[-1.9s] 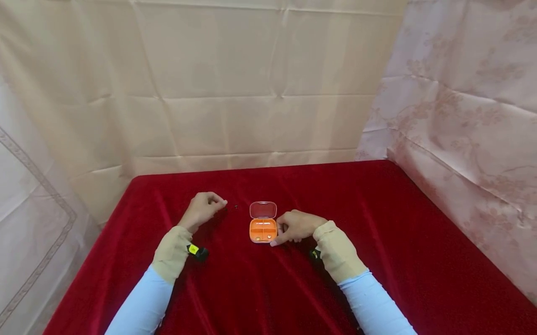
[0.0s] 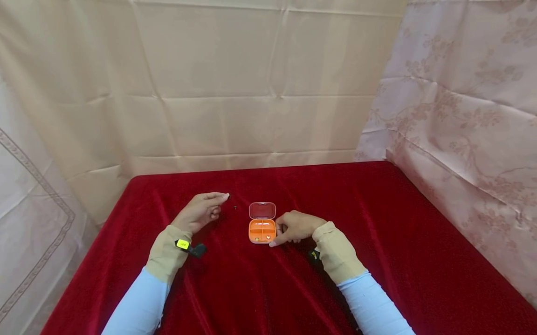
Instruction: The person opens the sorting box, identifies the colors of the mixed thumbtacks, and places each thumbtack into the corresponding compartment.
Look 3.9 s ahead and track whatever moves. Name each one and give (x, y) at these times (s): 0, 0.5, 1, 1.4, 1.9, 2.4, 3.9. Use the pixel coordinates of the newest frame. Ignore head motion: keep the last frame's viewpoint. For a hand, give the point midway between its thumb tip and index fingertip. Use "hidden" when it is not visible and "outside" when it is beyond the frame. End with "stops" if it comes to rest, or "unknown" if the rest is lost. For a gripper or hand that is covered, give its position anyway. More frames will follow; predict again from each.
dark metallic thumbtack: (228, 195) (226, 194) (225, 196) (224, 197) (224, 197) (228, 197) (237, 203)

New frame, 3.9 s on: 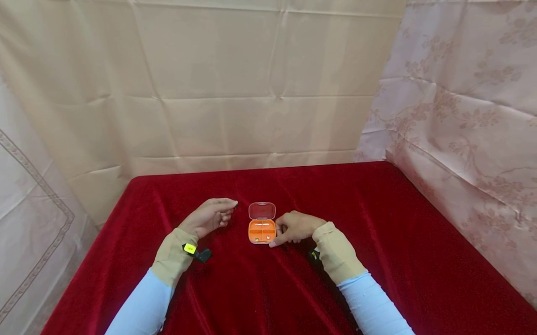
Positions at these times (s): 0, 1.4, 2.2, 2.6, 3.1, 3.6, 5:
dark metallic thumbtack: (237, 204) (243, 209) (250, 217) (253, 219) hidden hidden hidden
left hand: (237, 206) (243, 210) (251, 218) (252, 220) (254, 222) (255, 224) (257, 231)

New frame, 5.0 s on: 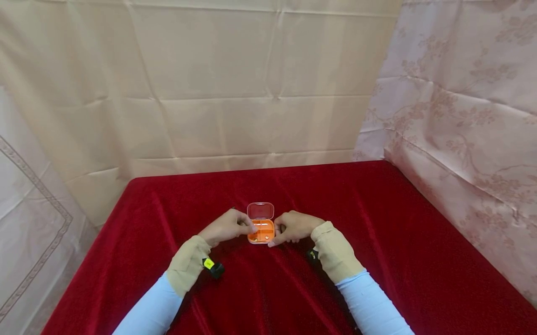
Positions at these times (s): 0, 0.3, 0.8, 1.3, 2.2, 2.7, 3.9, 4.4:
left hand: (255, 231) (255, 233) (255, 234) (228, 207) (233, 213) (234, 212) (235, 217) (236, 210)

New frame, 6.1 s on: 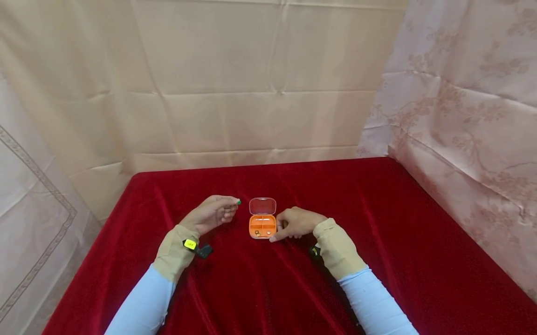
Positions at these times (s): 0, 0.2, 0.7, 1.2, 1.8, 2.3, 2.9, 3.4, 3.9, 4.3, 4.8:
green thumbtack: (239, 202) (239, 202) (240, 203) (241, 204) (246, 207) (247, 208) (250, 208) (252, 209) (255, 211) stops
left hand: (238, 204) (238, 204) (239, 205) (241, 206) (245, 210) (249, 210) (250, 210) (253, 210) (255, 211) stops

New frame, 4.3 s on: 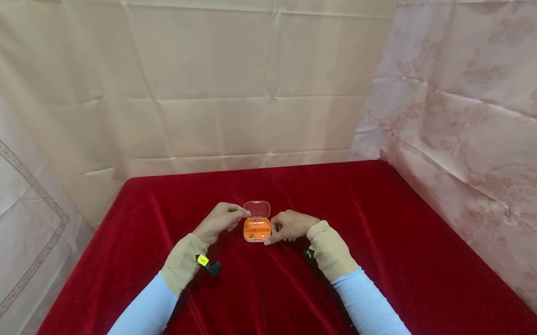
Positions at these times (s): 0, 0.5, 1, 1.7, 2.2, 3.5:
right hand: (272, 240) (272, 240) (273, 241) (272, 241) (272, 241) (272, 223)

